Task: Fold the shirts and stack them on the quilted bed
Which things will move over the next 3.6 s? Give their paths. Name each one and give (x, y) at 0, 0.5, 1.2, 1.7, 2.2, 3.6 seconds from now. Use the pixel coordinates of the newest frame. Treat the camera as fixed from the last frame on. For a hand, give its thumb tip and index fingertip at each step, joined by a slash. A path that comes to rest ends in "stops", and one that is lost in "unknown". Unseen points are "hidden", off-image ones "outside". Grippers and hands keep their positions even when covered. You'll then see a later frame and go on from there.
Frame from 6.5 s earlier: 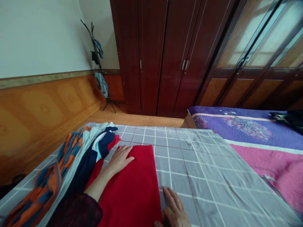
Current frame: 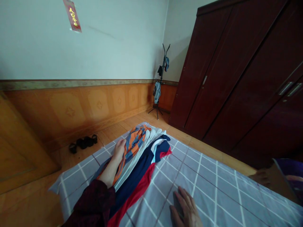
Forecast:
orange and blue striped shirt: (129, 146) (143, 164) (173, 199) (175, 205) (189, 207) (201, 218)
right hand: (173, 206)/(173, 193) (190, 200)/(184, 188) (243, 202)/(239, 203) (201, 221)/(201, 223) (226, 202)/(230, 189) outside

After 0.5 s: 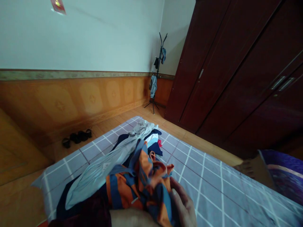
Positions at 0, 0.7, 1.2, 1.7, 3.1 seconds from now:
orange and blue striped shirt: (131, 157) (157, 189) (157, 195) (172, 196) (182, 205)
right hand: (173, 190)/(169, 179) (223, 190)/(220, 191) (180, 210)/(180, 211) (208, 191)/(213, 178) (292, 210)/(301, 200)

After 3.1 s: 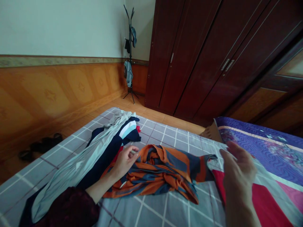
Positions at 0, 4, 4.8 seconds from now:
orange and blue striped shirt: (159, 172) (160, 181) (163, 174)
left hand: (138, 153)/(139, 151) (135, 132)/(137, 132) (153, 127)/(154, 128)
right hand: (222, 149)/(228, 141) (209, 174)/(206, 169) (208, 148)/(205, 148)

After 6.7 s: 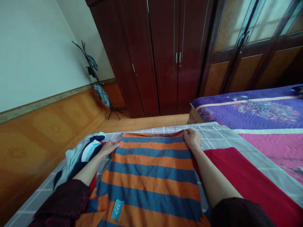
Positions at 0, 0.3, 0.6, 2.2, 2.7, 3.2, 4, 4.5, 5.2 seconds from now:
orange and blue striped shirt: (149, 186) (149, 186) (150, 187) (146, 184) (144, 183) (149, 181) (155, 181) stops
right hand: (185, 131)/(185, 131) (185, 131)/(185, 131) (183, 132)/(183, 132) (180, 134)/(183, 137) (176, 136)/(176, 136) (189, 133)/(187, 131) (183, 130)/(181, 129) (185, 130)/(183, 130) (173, 136)/(171, 136)

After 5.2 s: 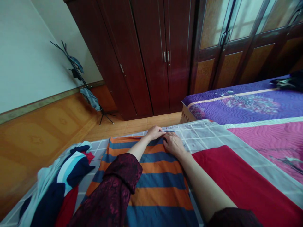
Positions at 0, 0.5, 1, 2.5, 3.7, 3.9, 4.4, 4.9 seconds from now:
left hand: (165, 133)/(161, 136) (134, 141)/(128, 142) (113, 132)/(112, 131) (67, 205)/(66, 211) (119, 152)/(115, 145) (119, 152)/(115, 145) (116, 152)/(113, 143) (119, 154)/(116, 145)
right hand: (164, 139)/(163, 138) (164, 140)/(165, 140) (165, 139)/(166, 135) (167, 137)/(171, 130) (167, 138)/(171, 131) (159, 140)/(165, 130) (153, 148)/(159, 137) (142, 155)/(146, 142)

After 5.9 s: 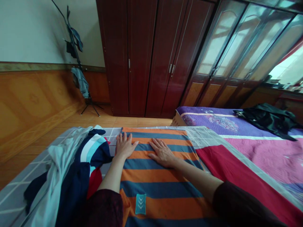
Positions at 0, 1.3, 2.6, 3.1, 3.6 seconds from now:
orange and blue striped shirt: (163, 180) (163, 180) (162, 187) (164, 182) (163, 183)
left hand: (137, 141)/(130, 134) (136, 187)/(130, 166) outside outside outside
right hand: (152, 150)/(152, 139) (155, 168)/(154, 153) (157, 168)/(155, 155) outside outside

